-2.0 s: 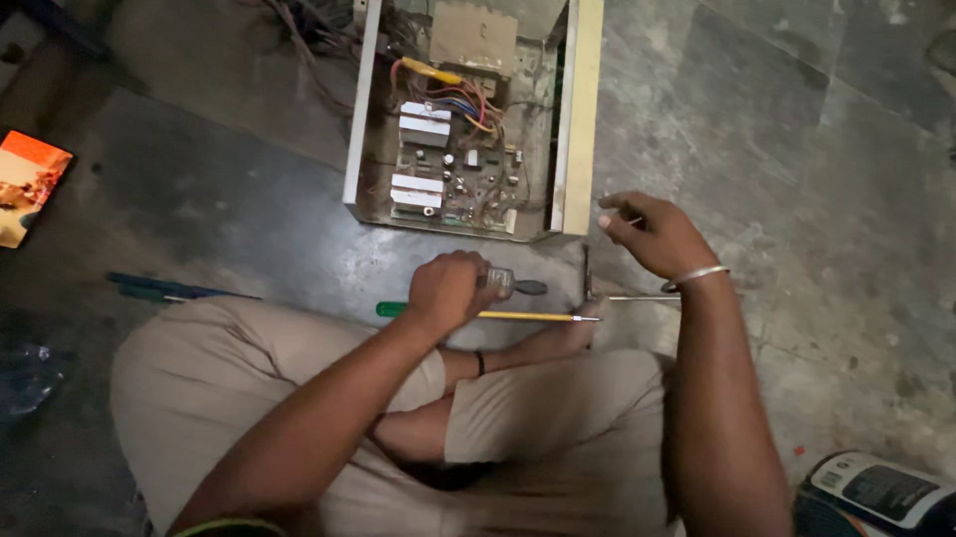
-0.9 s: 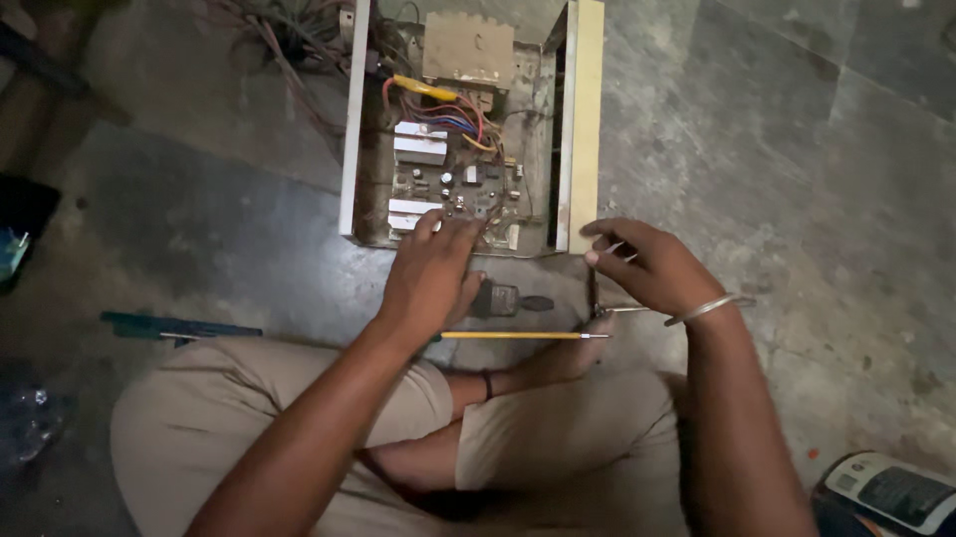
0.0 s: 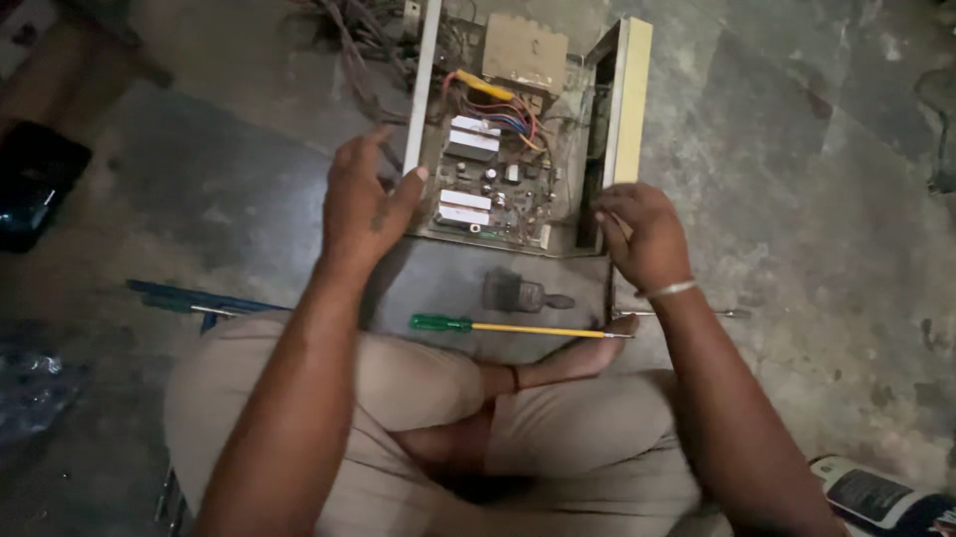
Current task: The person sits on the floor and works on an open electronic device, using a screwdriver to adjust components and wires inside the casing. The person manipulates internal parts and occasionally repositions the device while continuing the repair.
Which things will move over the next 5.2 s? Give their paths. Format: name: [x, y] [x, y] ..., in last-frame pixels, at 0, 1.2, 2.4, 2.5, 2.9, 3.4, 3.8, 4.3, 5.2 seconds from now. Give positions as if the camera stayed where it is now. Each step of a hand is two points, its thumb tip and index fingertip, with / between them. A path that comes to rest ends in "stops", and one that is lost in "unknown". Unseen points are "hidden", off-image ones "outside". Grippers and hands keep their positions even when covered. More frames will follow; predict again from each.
left hand: [419, 178]/[384, 134] [422, 199]/[392, 148] [420, 204]/[391, 158] [419, 201]/[393, 157] [418, 201]/[389, 162] [420, 203]/[392, 167] [423, 204]/[391, 164] [419, 177]/[406, 154] [500, 163]/[477, 161]
right hand: [602, 221]/[597, 206] [554, 182]/[551, 171] [564, 168]/[561, 166] [562, 174]/[556, 168] [561, 171]/[544, 162] [556, 168]/[540, 162] [563, 168]/[557, 165] [604, 213]/[610, 185] [683, 194]/[693, 172]

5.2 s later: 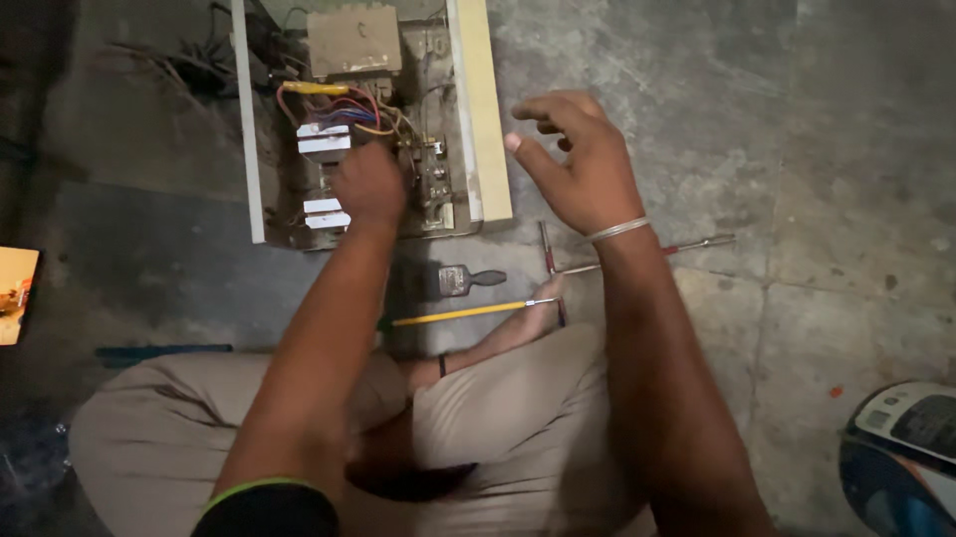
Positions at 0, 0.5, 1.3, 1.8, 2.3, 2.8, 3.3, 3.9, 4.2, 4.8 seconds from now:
left hand: [405, 152]/[381, 158] [390, 150]/[389, 159] [397, 147]/[392, 149] [400, 160]/[389, 149] [462, 220]/[457, 211] [417, 237]/[419, 221] [252, 201]/[222, 184] [274, 204]/[257, 176] [284, 203]/[261, 178] [283, 203]/[257, 172]
right hand: [513, 140]/[522, 110] [510, 132]/[518, 104] [519, 133]/[526, 106] [519, 139]/[526, 110] [478, 201]/[464, 177] [536, 177]/[517, 165] [499, 156]/[498, 134] [448, 117]/[461, 110] [444, 113]/[462, 112] [455, 107]/[464, 106]

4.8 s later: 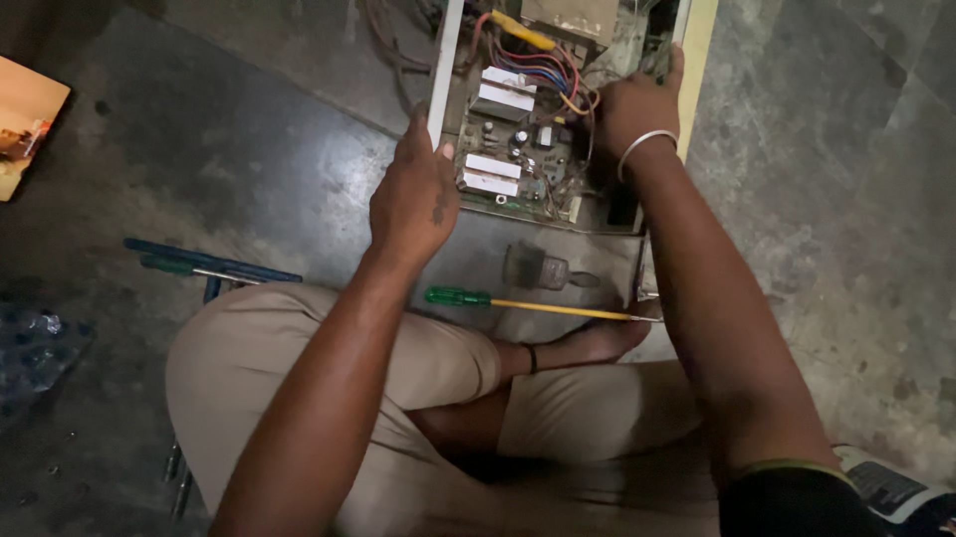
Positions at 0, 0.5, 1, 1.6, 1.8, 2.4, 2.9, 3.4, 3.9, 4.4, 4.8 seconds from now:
right hand: [598, 101]/[602, 102] [593, 110]/[606, 103] [596, 104]/[598, 88] [591, 107]/[587, 88] [573, 108]/[584, 91] [598, 103]/[593, 93] [601, 98]/[604, 96] [594, 98]/[598, 90] [594, 98]/[598, 91] [579, 108]/[591, 92] [594, 86]/[597, 72]

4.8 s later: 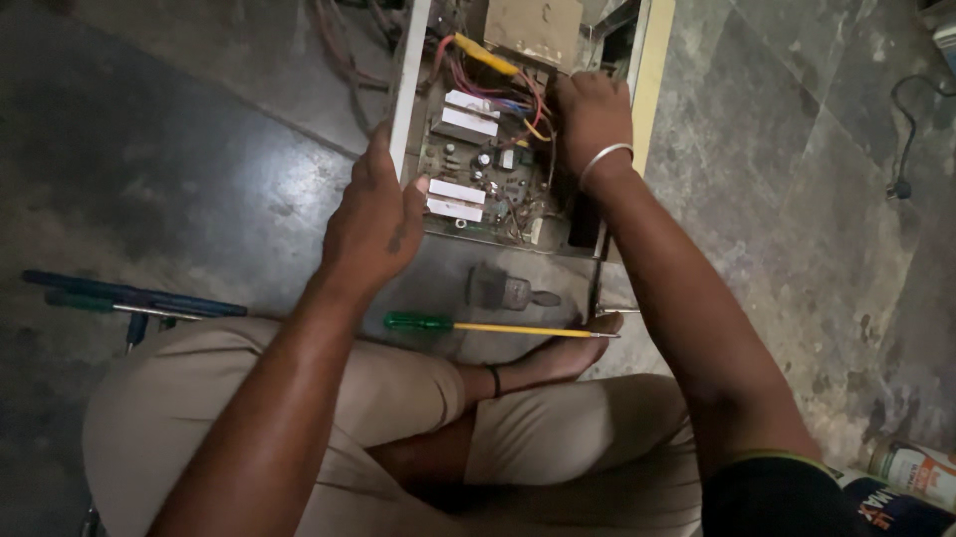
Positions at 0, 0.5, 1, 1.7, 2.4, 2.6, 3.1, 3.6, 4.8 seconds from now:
left hand: [419, 184]/[381, 122] [433, 185]/[391, 122] [433, 190]/[395, 120] [436, 197]/[381, 124] [435, 182]/[400, 120] [432, 179]/[393, 115] [433, 176]/[388, 118] [449, 178]/[392, 112] [451, 180]/[395, 114]
right hand: [553, 110]/[556, 96] [618, 189]/[613, 165] [570, 223]/[557, 208] [549, 212]/[550, 209] [570, 234]/[567, 228] [557, 215]/[561, 216] [542, 185]/[552, 187] [548, 199]/[565, 202] [566, 183]/[570, 183]

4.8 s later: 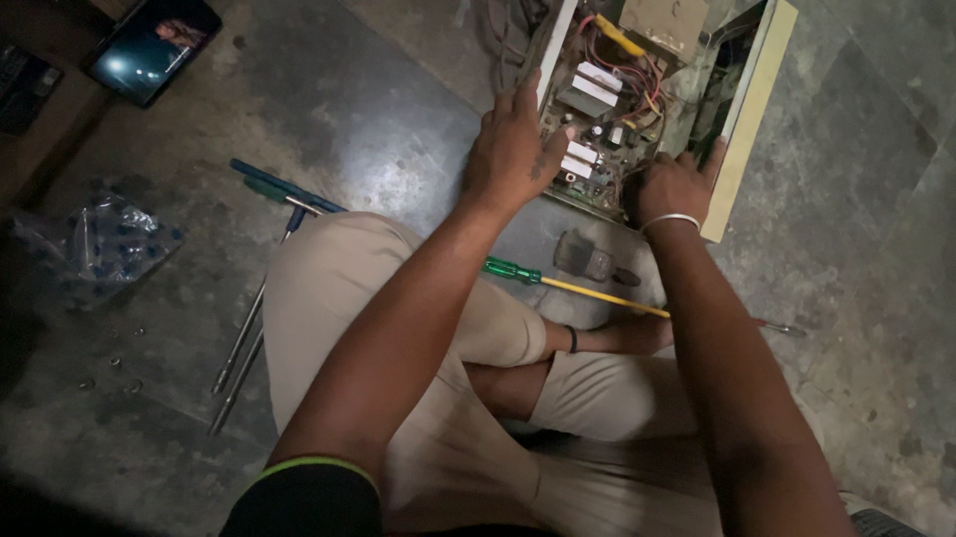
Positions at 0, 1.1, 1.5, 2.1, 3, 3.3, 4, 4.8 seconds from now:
open electronic device in metal casing: [645, 92] [635, 107] [640, 98] [646, 96] [645, 96] [644, 105] [629, 119] [629, 119]
left hand: [567, 135]/[531, 71] [565, 137]/[535, 73] [567, 137]/[529, 76] [571, 139]/[535, 76] [569, 139]/[529, 76] [567, 139]/[526, 72] [612, 184]/[620, 173] [593, 177]/[585, 181]
right hand: [654, 171]/[655, 174] [648, 206]/[631, 204] [644, 183]/[651, 189] [635, 184]/[643, 187] [635, 174]/[646, 189] [652, 161]/[651, 172] [785, 236]/[786, 252] [765, 218]/[766, 212]

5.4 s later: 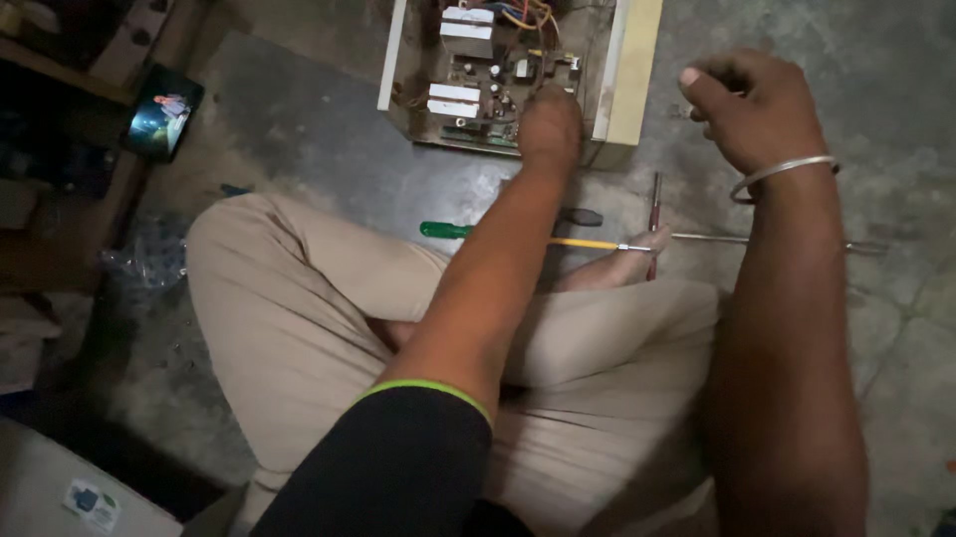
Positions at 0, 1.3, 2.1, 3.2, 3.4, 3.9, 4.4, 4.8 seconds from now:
open electronic device in metal casing: [515, 48] [515, 48] [515, 48] [527, 63] [531, 64] [530, 64] [516, 74] [524, 69]
left hand: [565, 110]/[558, 107] [520, 128]/[515, 124] [538, 195]/[516, 131] [404, 113]/[389, 76] [418, 105]/[396, 76] [419, 110]/[397, 77] [422, 113]/[404, 83] [426, 109]/[411, 87]
right hand: [688, 78]/[694, 79] [619, 98]/[632, 79] [614, 121]/[613, 98] [579, 134]/[577, 131] [575, 132]/[576, 130] [570, 132]/[573, 132] [575, 108]/[570, 95] [630, 43]/[637, 35]

